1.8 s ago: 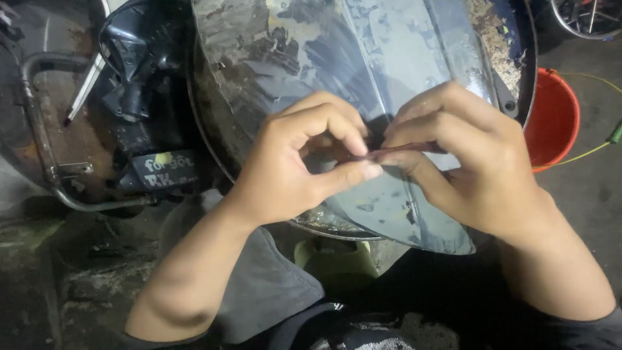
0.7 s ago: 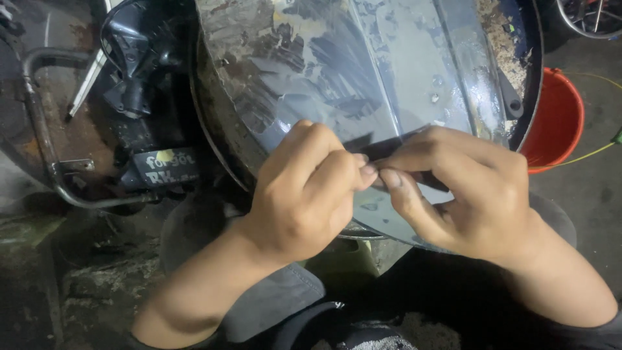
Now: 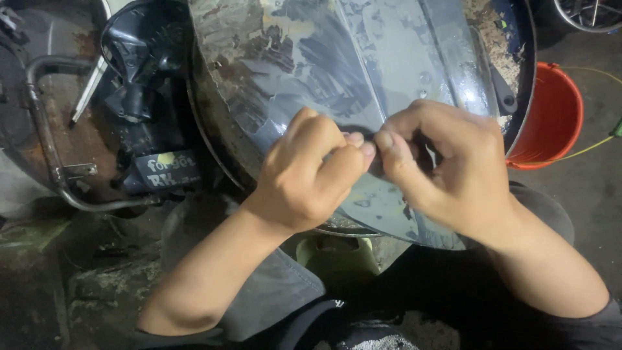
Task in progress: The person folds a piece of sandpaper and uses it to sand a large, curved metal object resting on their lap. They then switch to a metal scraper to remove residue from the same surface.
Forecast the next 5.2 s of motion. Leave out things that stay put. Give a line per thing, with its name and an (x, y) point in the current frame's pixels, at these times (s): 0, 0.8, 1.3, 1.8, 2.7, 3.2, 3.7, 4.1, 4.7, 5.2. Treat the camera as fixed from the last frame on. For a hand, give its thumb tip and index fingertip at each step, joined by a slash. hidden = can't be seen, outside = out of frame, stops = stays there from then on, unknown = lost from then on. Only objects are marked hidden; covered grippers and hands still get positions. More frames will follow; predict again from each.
dark red sandpaper: (375, 157) (368, 126) (375, 114) (385, 135) (364, 138) (370, 134) (385, 108) (374, 152) (373, 163) (380, 157)
left hand: (362, 135)/(344, 166) (362, 147)/(359, 117) (336, 126)/(334, 144) (354, 160)/(332, 137) (346, 150)/(356, 135) (356, 162)/(345, 134) (361, 161)/(352, 132) (354, 168)/(332, 150) (369, 212)/(349, 174) (349, 161)/(342, 163)
right hand: (382, 136)/(384, 150) (371, 144)/(382, 137) (367, 155)/(380, 136) (398, 172)/(406, 30) (381, 164)/(380, 143) (384, 138)/(386, 122) (403, 109)/(425, 91) (393, 155)/(372, 143) (389, 147)/(414, 135) (387, 183)/(360, 144)

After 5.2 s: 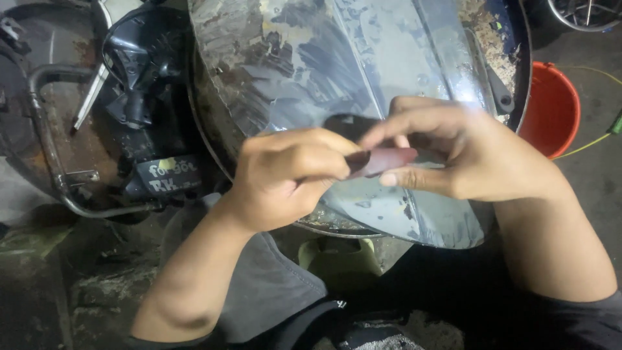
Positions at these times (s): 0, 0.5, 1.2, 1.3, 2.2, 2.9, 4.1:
dark red sandpaper: (381, 160) (374, 180) (376, 183) (382, 173) (373, 166) (358, 157) (344, 150)
left hand: (351, 165)/(344, 167) (360, 218)/(369, 168) (332, 187)/(359, 173) (332, 183)/(370, 192) (333, 193)/(323, 177) (308, 163)/(301, 171) (285, 137)/(281, 155)
right hand: (388, 186)/(361, 148) (404, 183)/(421, 156) (390, 167)/(405, 183) (393, 169)/(413, 179) (397, 140)/(422, 172) (409, 139)/(415, 170) (399, 139)/(401, 161)

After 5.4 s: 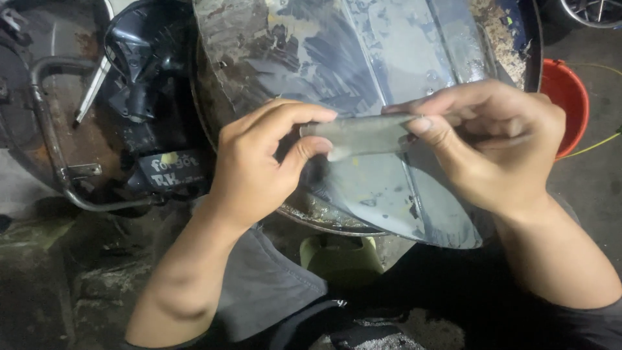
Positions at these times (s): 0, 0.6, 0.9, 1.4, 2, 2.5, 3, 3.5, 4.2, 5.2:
dark red sandpaper: (362, 135) (365, 133) (361, 146) (375, 147) (359, 133) (365, 149) (293, 109) (304, 129) (330, 182) (289, 143)
left hand: (331, 138)/(328, 115) (327, 125)/(315, 145) (326, 124)/(314, 151) (369, 186)/(361, 126) (338, 153)/(299, 152) (301, 173)/(337, 169) (302, 149)/(314, 128) (312, 157)/(316, 153) (331, 199)/(342, 208) (311, 176)/(293, 171)
right hand: (408, 120)/(419, 111) (403, 123)/(401, 110) (394, 150)/(410, 145) (389, 113)/(395, 115) (384, 142)/(389, 130) (382, 156)/(371, 110) (475, 35)/outside (470, 38)/(474, 61) (470, 39)/(465, 57) (468, 37)/(461, 47)

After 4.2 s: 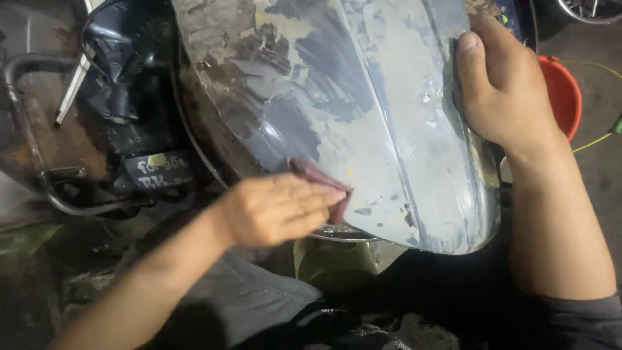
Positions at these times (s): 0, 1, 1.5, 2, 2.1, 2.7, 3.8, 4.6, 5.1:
dark red sandpaper: (323, 188) (280, 148) (293, 162) (326, 197) (323, 182) (301, 128) (307, 142) (307, 134) (296, 134)
left hand: (325, 205)/(336, 215) (303, 183)/(285, 176) (304, 190)/(308, 160) (355, 223)/(342, 206) (331, 204)/(336, 198) (323, 160)/(317, 120) (318, 158)/(315, 140) (319, 149)/(324, 162) (300, 135)/(298, 137)
right hand: (468, 38)/(462, 56) (466, 35)/(459, 45) (465, 35)/(455, 41) (467, 35)/(459, 42) (470, 37)/(462, 45) (467, 37)/(459, 37) (465, 37)/(455, 41) (467, 41)/(461, 54) (467, 34)/(463, 11)

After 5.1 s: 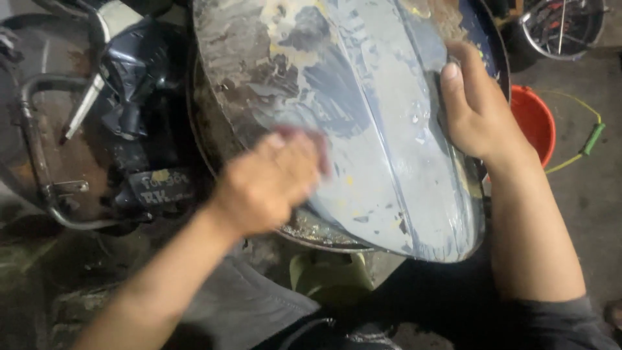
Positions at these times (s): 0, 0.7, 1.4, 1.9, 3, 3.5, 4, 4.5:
dark red sandpaper: (303, 149) (309, 148) (319, 173) (294, 118) (311, 139) (314, 159) (286, 123) (311, 180)
left hand: (307, 149)/(305, 152) (311, 164)/(329, 161) (326, 196)/(335, 198) (309, 144)/(313, 140) (325, 157)/(316, 171) (332, 178)/(334, 183) (309, 156)/(306, 149) (329, 201)/(323, 203)
right hand: (448, 67)/(444, 48) (446, 71)/(443, 29) stops

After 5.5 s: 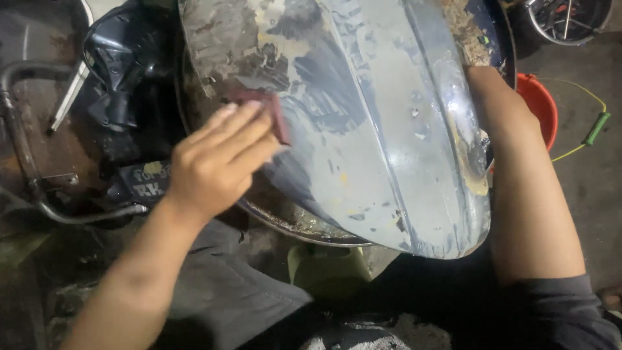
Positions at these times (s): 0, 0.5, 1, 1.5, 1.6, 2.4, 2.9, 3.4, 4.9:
dark red sandpaper: (260, 114) (286, 136) (274, 116) (306, 142) (268, 101) (305, 163) (294, 150) (268, 106) (284, 157)
left hand: (274, 140)/(282, 140) (288, 159)/(297, 165) (282, 145)/(292, 143) (308, 160)/(322, 164) (280, 131)/(288, 127) (318, 189)/(320, 190) (311, 169)/(308, 172) (290, 135)/(290, 131) (293, 177)/(296, 177)
right hand: (479, 80)/(481, 99) (481, 48)/(447, 64) (376, 179)/(342, 170) (441, 65)/(447, 10) (441, 58)/(449, 11) (443, 50)/(441, 30) (440, 50)/(439, 18) (445, 51)/(449, 25) (444, 49)/(438, 24)

